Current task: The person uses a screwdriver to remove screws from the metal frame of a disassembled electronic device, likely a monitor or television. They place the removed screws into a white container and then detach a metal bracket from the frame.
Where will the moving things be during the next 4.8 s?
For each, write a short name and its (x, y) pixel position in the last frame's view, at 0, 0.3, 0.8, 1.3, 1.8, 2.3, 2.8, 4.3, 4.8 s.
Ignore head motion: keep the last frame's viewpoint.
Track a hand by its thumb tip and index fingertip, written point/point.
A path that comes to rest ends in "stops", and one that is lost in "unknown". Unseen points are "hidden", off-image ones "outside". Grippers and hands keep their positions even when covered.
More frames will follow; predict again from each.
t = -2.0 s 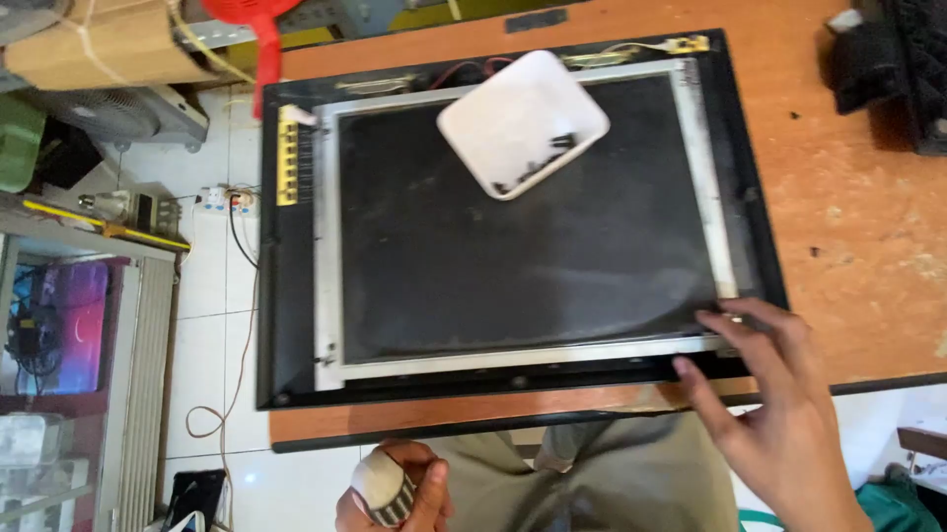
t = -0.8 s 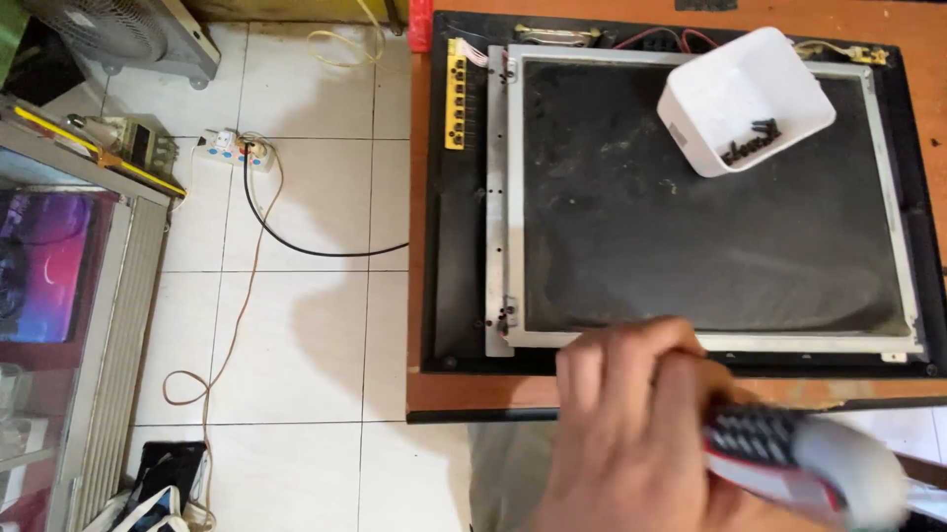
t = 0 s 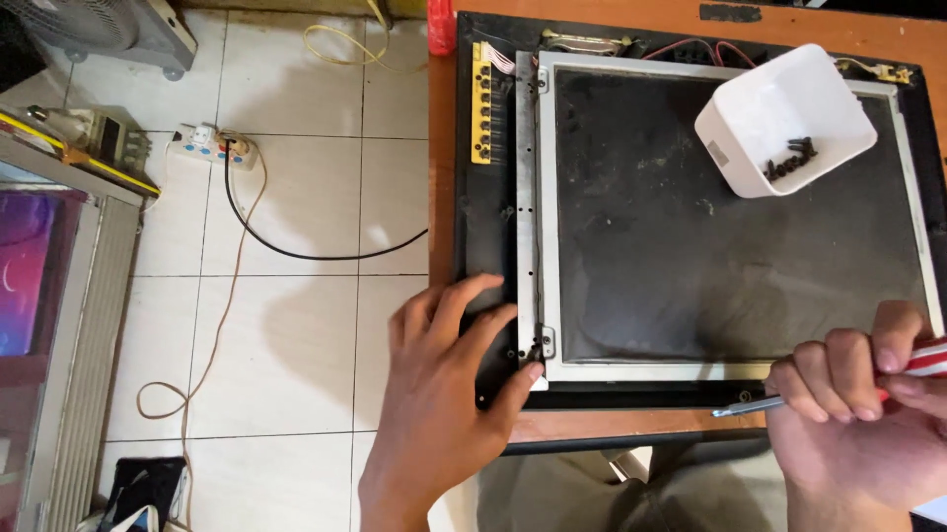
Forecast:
flag-patterned screwdriver: (880, 377) (859, 362) (853, 363) (850, 362) (830, 293) (726, 269) (721, 276) (544, 286) (553, 343)
left hand: (536, 365)/(513, 314) (519, 358)/(516, 347) (500, 346)/(515, 354) (499, 363)/(513, 351) (510, 364)/(509, 337) (536, 361)/(545, 328) (538, 369)/(541, 332) unknown
right hand: (892, 382)/(885, 375) (856, 368)/(846, 361) (848, 373)/(838, 364) (876, 367)/(843, 365) (842, 314)/(792, 329) (673, 307)/(661, 320) (664, 311)/(652, 327) (570, 346)/(523, 346) (601, 379)/(520, 390)

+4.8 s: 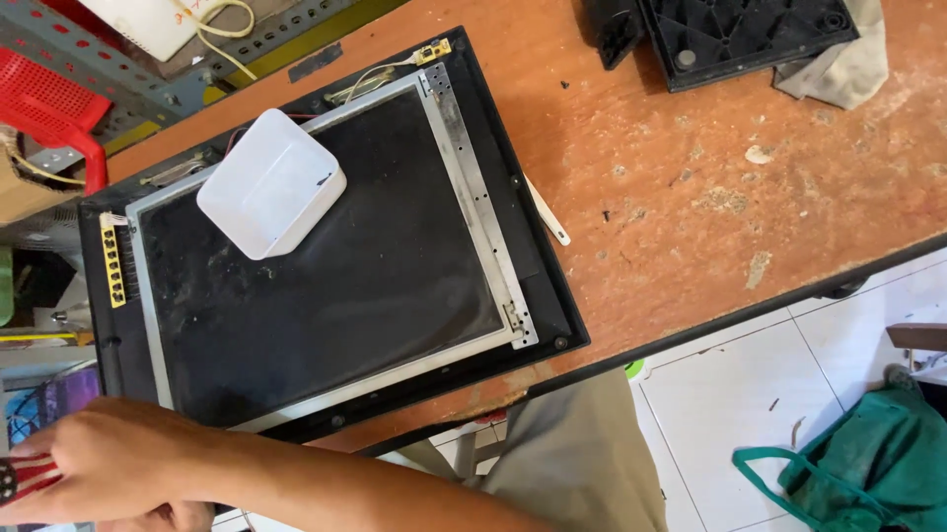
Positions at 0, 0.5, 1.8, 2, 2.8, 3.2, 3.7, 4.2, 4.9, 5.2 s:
flag-patterned screwdriver: (22, 477) (24, 476) outside outside outside outside outside outside outside outside
right hand: (9, 505)/(67, 502) (16, 504)/(71, 497) outside outside outside outside outside outside outside outside

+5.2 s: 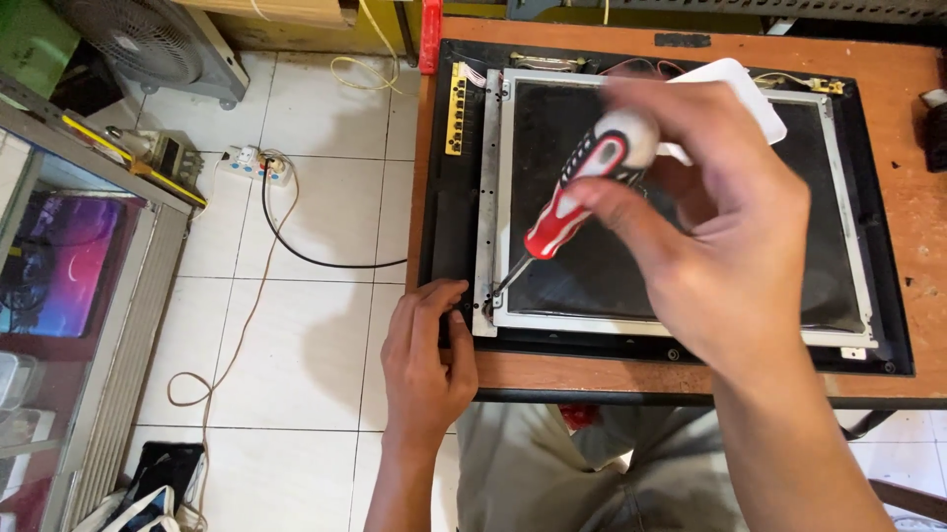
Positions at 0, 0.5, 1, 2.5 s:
flag-patterned screwdriver: (568, 207) (575, 211) (612, 217) (752, 238)
left hand: (453, 313)/(464, 290) (490, 311)/(496, 283) (493, 306)/(498, 285) (500, 302)/(492, 293)
right hand: (574, 195)/(616, 90) (581, 200)/(617, 109) (647, 219)/(675, 130) (818, 242)/(888, 184)

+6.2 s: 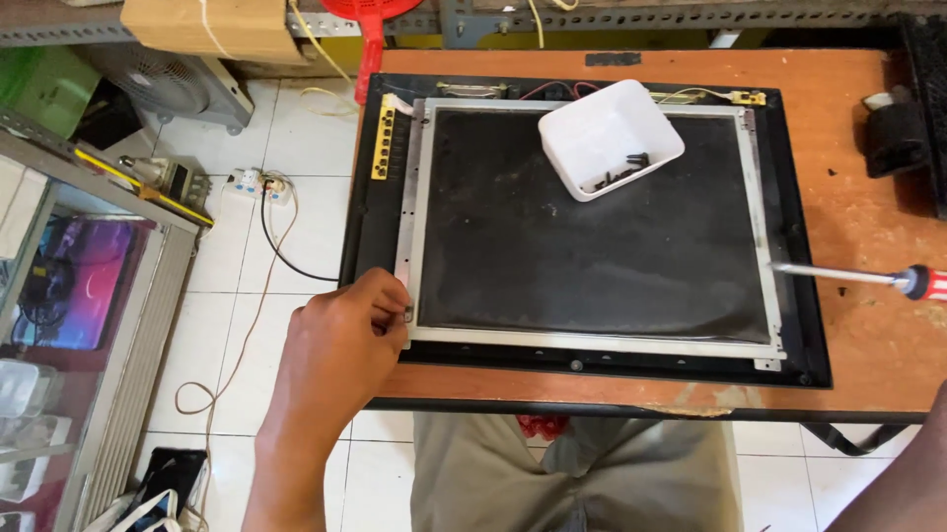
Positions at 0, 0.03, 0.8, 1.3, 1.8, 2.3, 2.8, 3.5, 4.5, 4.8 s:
flag-patterned screwdriver: (914, 282) (904, 287) (459, 278) (456, 283) (451, 282) (447, 288) (412, 269) (420, 258) (508, 275) (553, 251)
small metal screw: hidden hidden (410, 306) (410, 306) (402, 308) (394, 310) (388, 313) (376, 317) (401, 310) (403, 310)
right hand: outside outside (502, 284)/(542, 248) (500, 289)/(542, 251) (497, 286)/(537, 245) (494, 299)/(532, 260) (430, 282)/(460, 210) (460, 246)/(479, 170) (530, 249)/(546, 227) (587, 237)/(607, 223)

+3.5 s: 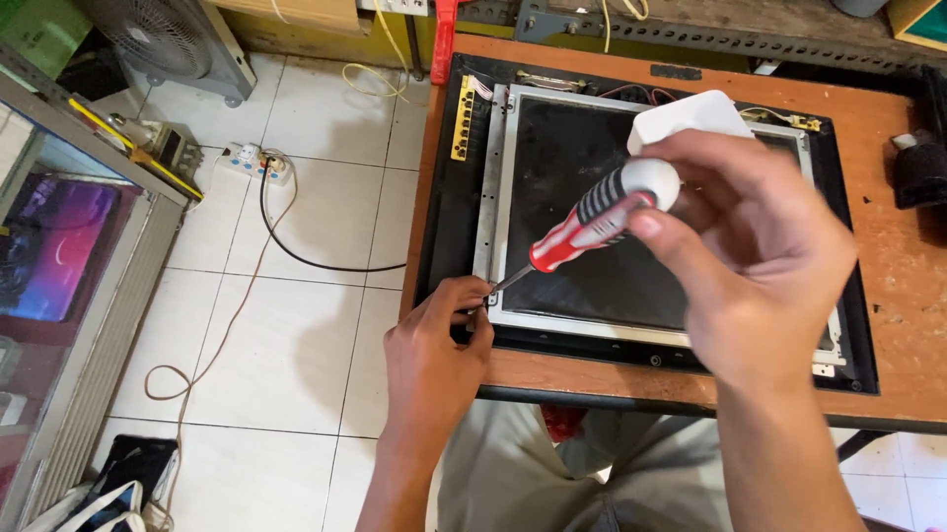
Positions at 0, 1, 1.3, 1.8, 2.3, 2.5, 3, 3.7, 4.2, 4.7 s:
flag-patterned screwdriver: (583, 231) (616, 263) (655, 244) (694, 260) (704, 268) stops
left hand: (476, 315)/(485, 290) (477, 312)/(488, 291) (481, 309)/(489, 289) (484, 305)/(486, 286) (489, 300)/(474, 309) (491, 291)/(472, 306) (475, 312)/(482, 295) (482, 309)/(483, 308) (489, 297)/(476, 297) (481, 302)/(482, 292)
right hand: (631, 221)/(677, 144) (644, 238)/(665, 218) (695, 232)/(720, 219) (739, 247)/(768, 241) (748, 256)/(779, 251) stops

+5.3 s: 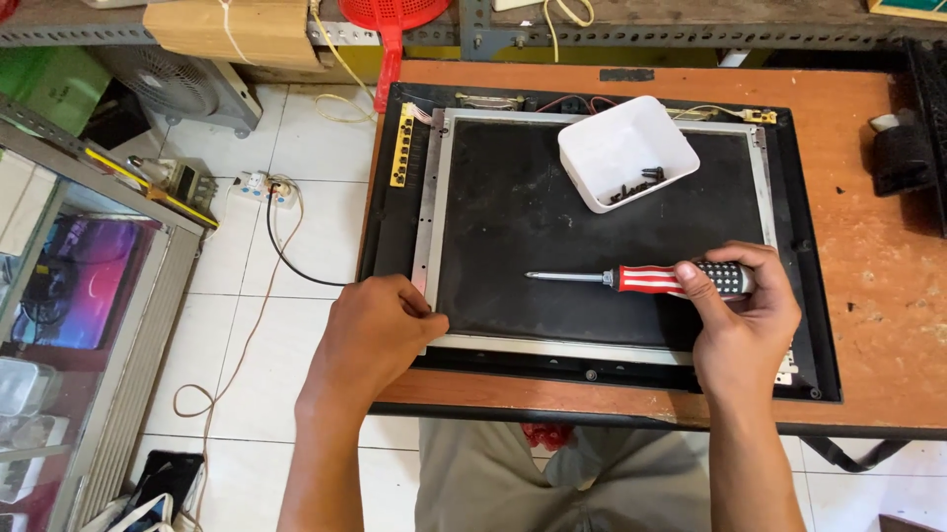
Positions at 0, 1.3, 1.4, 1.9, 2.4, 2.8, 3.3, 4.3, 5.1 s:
flag-patterned screwdriver: (642, 279) (642, 280) (641, 280) (640, 282) (648, 257) (502, 40) (469, 50) (472, 46) (485, 45)
small metal screw: hidden (444, 317) (449, 318) (524, 225) (598, 135) hidden hidden hidden hidden
left hand: (431, 323)/(430, 329) (434, 329)/(440, 325) (440, 324)/(450, 322) (582, 156)/(603, 142) (416, 135)/(434, 113) (436, 140)/(446, 129) stops
right hand: (684, 263)/(709, 259) (683, 265)/(708, 261) (683, 264)/(708, 261) (679, 265)/(709, 260) (696, 264)/(733, 240) (509, 18)/outside (468, 19)/outside (469, 17)/outside (486, 11)/outside

